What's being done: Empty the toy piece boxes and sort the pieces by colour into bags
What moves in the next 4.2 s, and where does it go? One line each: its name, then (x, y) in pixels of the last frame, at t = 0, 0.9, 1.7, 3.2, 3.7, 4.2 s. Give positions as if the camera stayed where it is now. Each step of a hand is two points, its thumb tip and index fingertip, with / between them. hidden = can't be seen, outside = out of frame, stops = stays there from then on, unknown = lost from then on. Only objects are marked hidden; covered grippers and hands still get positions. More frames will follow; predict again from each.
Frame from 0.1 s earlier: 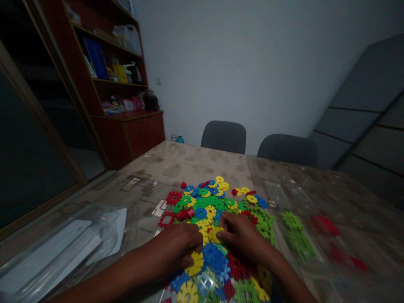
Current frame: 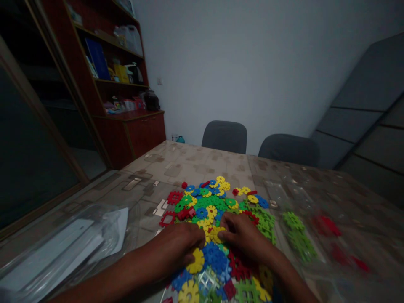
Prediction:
yellow flower-shaped pieces: (215, 235) (208, 230) (275, 187) stops
left hand: (185, 259)/(199, 254) (207, 234)/(201, 227) (196, 207)/(197, 206) (198, 230)/(203, 225) (202, 274)/(221, 257) (196, 261)/(214, 241)
right hand: (222, 235)/(225, 234) (210, 228)/(216, 224) (281, 170)/(282, 168) unknown

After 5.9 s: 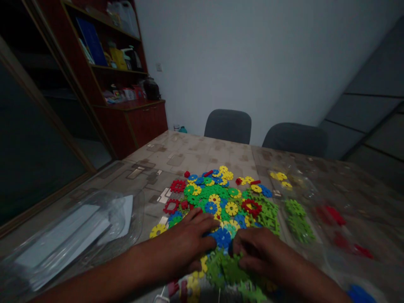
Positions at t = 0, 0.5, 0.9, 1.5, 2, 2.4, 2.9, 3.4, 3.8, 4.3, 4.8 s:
light green gear pieces: (227, 268) (217, 273) (215, 276) (223, 239) (307, 201) (299, 201) (294, 206) (295, 207) (295, 207) (300, 208) (300, 208)
left hand: (202, 268)/(216, 254) (200, 255)/(208, 242) (199, 255)/(211, 238) (195, 245)/(209, 232) (194, 243)/(210, 232) (192, 240)/(210, 229) (192, 240)/(207, 230) (191, 241)/(208, 230) (192, 227)/(203, 209) (196, 238)/(210, 206) (208, 226)/(222, 197)
right hand: (248, 266)/(238, 261) (227, 280)/(214, 256) (225, 294)/(218, 263) (225, 253)/(217, 229) (302, 200)/(298, 193) (297, 199)/(295, 196) (301, 200)/(293, 192) (310, 215)/(295, 209) (303, 207)/(290, 205) (253, 238)/(249, 210) (237, 225)/(225, 209)

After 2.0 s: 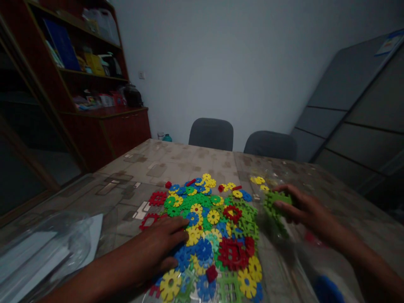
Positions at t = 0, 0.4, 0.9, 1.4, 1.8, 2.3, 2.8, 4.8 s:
light green gear pieces: (277, 203) (274, 204) (271, 208) (272, 209) (271, 209) (275, 209) stops
left hand: (172, 260)/(190, 246) (171, 257)/(191, 242) (171, 257)/(188, 243) (170, 258)/(189, 243) (171, 242)/(184, 222) (175, 255)/(192, 217) (187, 239)/(201, 207) (175, 240)/(181, 233)
right hand: (273, 203)/(271, 196) (271, 201)/(270, 199) (276, 202)/(270, 195) (285, 215)/(272, 211) (278, 209)/(267, 207) (235, 245)/(231, 217) (217, 234)/(205, 219) (220, 275)/(209, 252)

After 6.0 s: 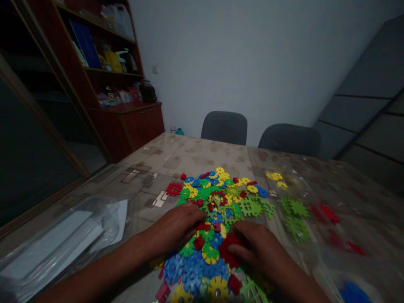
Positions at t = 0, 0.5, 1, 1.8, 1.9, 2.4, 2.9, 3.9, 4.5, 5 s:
red gear pieces: (230, 250) (231, 250) (238, 234) (357, 212) (340, 210) (332, 212) stops
long red toy piece: (203, 226) (203, 226) (209, 220) (218, 221) (217, 221) (218, 222) (220, 223) (231, 257) (298, 241) (340, 231)
left hand: (204, 229)/(205, 227) (201, 224)/(208, 219) (200, 223)/(208, 218) (202, 222)/(211, 216) (201, 224)/(210, 215) (203, 226)/(211, 218) (203, 227)/(214, 221) (224, 266)/(217, 260) (187, 240)/(194, 234) (195, 250)/(204, 247)
right hand: (232, 247)/(234, 246) (240, 257)/(230, 247) (243, 236)/(236, 226) (349, 207)/(347, 209) (335, 206)/(334, 206) (337, 207)/(330, 208) (337, 215)/(330, 216) (226, 264)/(219, 256) unknown

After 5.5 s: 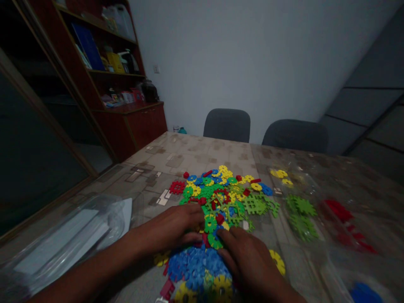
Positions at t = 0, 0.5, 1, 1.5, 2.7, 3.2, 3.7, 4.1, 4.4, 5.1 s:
dark green flower-shaped pieces: hidden (218, 242) (218, 242) (219, 242) (238, 256) (234, 249) (230, 239) (228, 235) (226, 240) (241, 234)
left hand: (203, 244)/(205, 235) (211, 239)/(214, 234) (203, 222)/(206, 227) (202, 241)/(204, 251) (198, 247)/(203, 249) (202, 244)/(208, 244) (205, 235)/(206, 238) (209, 238)/(210, 237) (211, 242)/(216, 240) (216, 255)/(219, 247)
right hand: (222, 252)/(217, 241) (236, 227)/(237, 237) (241, 231)/(241, 242) (221, 252)/(218, 239) (251, 272)/(240, 248) (241, 261)/(242, 248) (237, 248)/(231, 245) (231, 243)/(226, 240) (229, 243)/(227, 243) (244, 241)/(237, 232)

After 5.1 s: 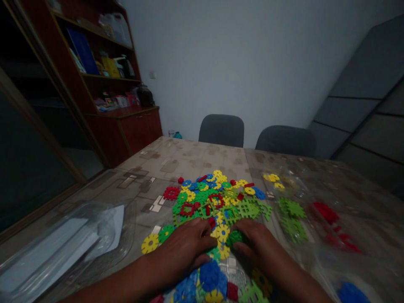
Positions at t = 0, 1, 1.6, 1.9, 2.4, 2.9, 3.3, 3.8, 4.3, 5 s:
dark green flower-shaped pieces: (235, 238) (233, 247) (236, 244) (238, 243) (221, 243) (217, 242) (218, 242) (281, 194) (305, 185) (300, 194)
left hand: (210, 261)/(213, 253) (200, 267)/(212, 255) (200, 268)/(220, 263) (199, 264)/(215, 253) (209, 237)/(208, 242) (207, 235)/(207, 242) (206, 233)/(207, 240) (205, 227)/(207, 235) (203, 226)/(205, 235) (189, 225)/(197, 220)
right hand: (238, 246)/(231, 237) (238, 255)/(231, 247) (241, 251)/(234, 244) (242, 248)/(237, 244) (226, 253)/(221, 246) (221, 255)/(212, 243) (221, 254)/(212, 241) (277, 199)/(273, 189) (301, 178)/(303, 176) (297, 193)/(291, 191)

